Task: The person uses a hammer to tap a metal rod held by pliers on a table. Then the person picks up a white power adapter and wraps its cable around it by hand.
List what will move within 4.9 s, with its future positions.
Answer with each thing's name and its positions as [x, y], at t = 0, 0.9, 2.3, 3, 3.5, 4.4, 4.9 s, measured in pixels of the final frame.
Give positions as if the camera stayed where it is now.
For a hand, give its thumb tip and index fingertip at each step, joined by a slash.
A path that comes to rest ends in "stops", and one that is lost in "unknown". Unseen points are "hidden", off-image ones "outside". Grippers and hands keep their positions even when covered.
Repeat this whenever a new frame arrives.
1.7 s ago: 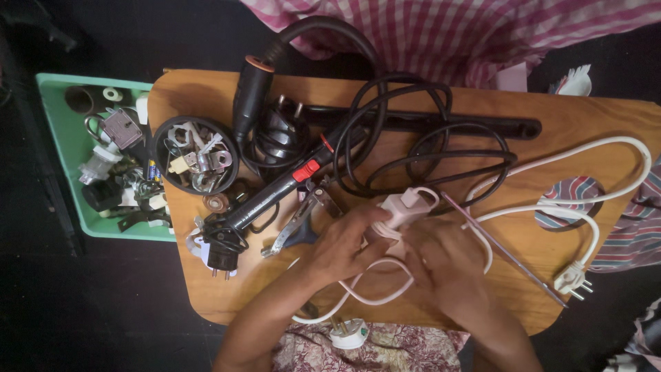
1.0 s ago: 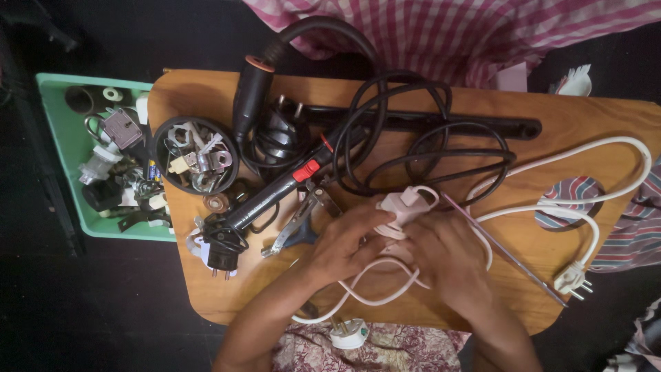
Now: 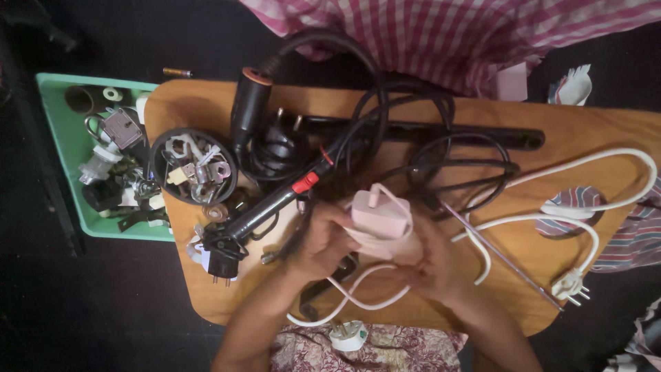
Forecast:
white power adapter with wrapped cable: [379, 223] [377, 210] [365, 213] [337, 225] [340, 222] [306, 200] [312, 199]
long thin metal rod: [503, 256] [500, 248] [480, 295] [464, 271] [441, 261] stops
left hand: [357, 237]/[346, 220] [375, 243]/[349, 211] [356, 235]/[343, 192] [310, 235]/[328, 187] [329, 250]/[330, 191] [273, 224]/[275, 169] [283, 225]/[281, 170]
right hand: [396, 258]/[413, 211] [482, 238]/[498, 239] [460, 291]/[464, 282] [405, 279]/[426, 259] [410, 284]/[432, 246] [626, 287]/[659, 238] [555, 277]/[624, 236]

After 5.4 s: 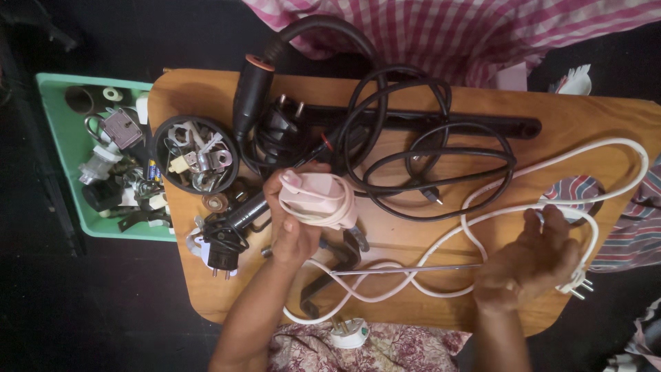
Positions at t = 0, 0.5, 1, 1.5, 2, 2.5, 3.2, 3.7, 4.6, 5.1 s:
white power adapter with wrapped cable: [318, 199] [319, 199] [322, 199] [330, 200] [336, 214] [393, 238] [363, 234] [387, 252] [414, 228] [412, 229]
left hand: [291, 222]/[288, 169] [289, 225]/[289, 170] [295, 216]/[293, 172] [307, 221]/[302, 175] [320, 234]/[322, 186] [378, 271]/[383, 212] [363, 278]/[369, 196] [384, 305]/[401, 222] [400, 249]/[396, 234] [378, 253]/[394, 238]
right hand: [521, 279]/[582, 241] [556, 242]/[597, 194] [528, 249]/[571, 192] [464, 238]/[470, 243] [407, 278]/[410, 257] [406, 264]/[423, 234] [385, 282]/[391, 278] [379, 286]/[407, 251] [407, 257]/[434, 216] [403, 260]/[426, 209]

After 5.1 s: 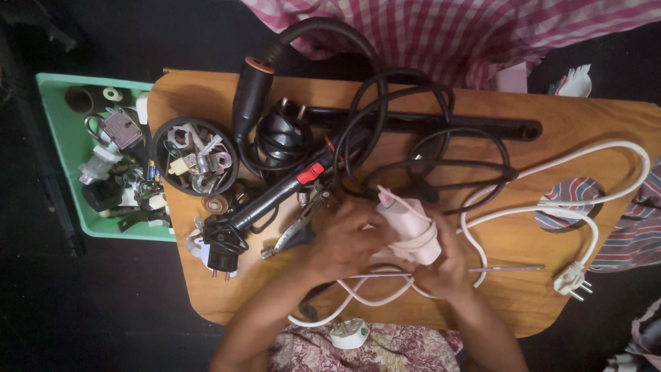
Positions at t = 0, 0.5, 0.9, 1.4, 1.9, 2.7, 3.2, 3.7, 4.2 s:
white power adapter with wrapped cable: [410, 227] [411, 229] [429, 248] [391, 238] [403, 244] [400, 234] [399, 245] [363, 220] [348, 223]
long thin metal rod: [439, 272] [439, 272] [439, 272] [439, 272] [439, 272] [439, 272] [439, 272] [440, 271] [470, 284]
left hand: [376, 252]/[392, 236] [382, 249]/[388, 239] [393, 272]/[375, 210] [394, 271]/[386, 215] [397, 270]/[395, 219] [377, 250]/[394, 207] [394, 274]/[398, 205] [360, 250]/[353, 194] [339, 259]/[349, 186]
right hand: [402, 258]/[424, 208] [398, 256]/[427, 212] [406, 266]/[441, 221] [382, 262]/[415, 217] [397, 263]/[413, 221] [401, 253]/[410, 212] [399, 268]/[412, 225] [405, 292]/[396, 262] [428, 314]/[419, 301]

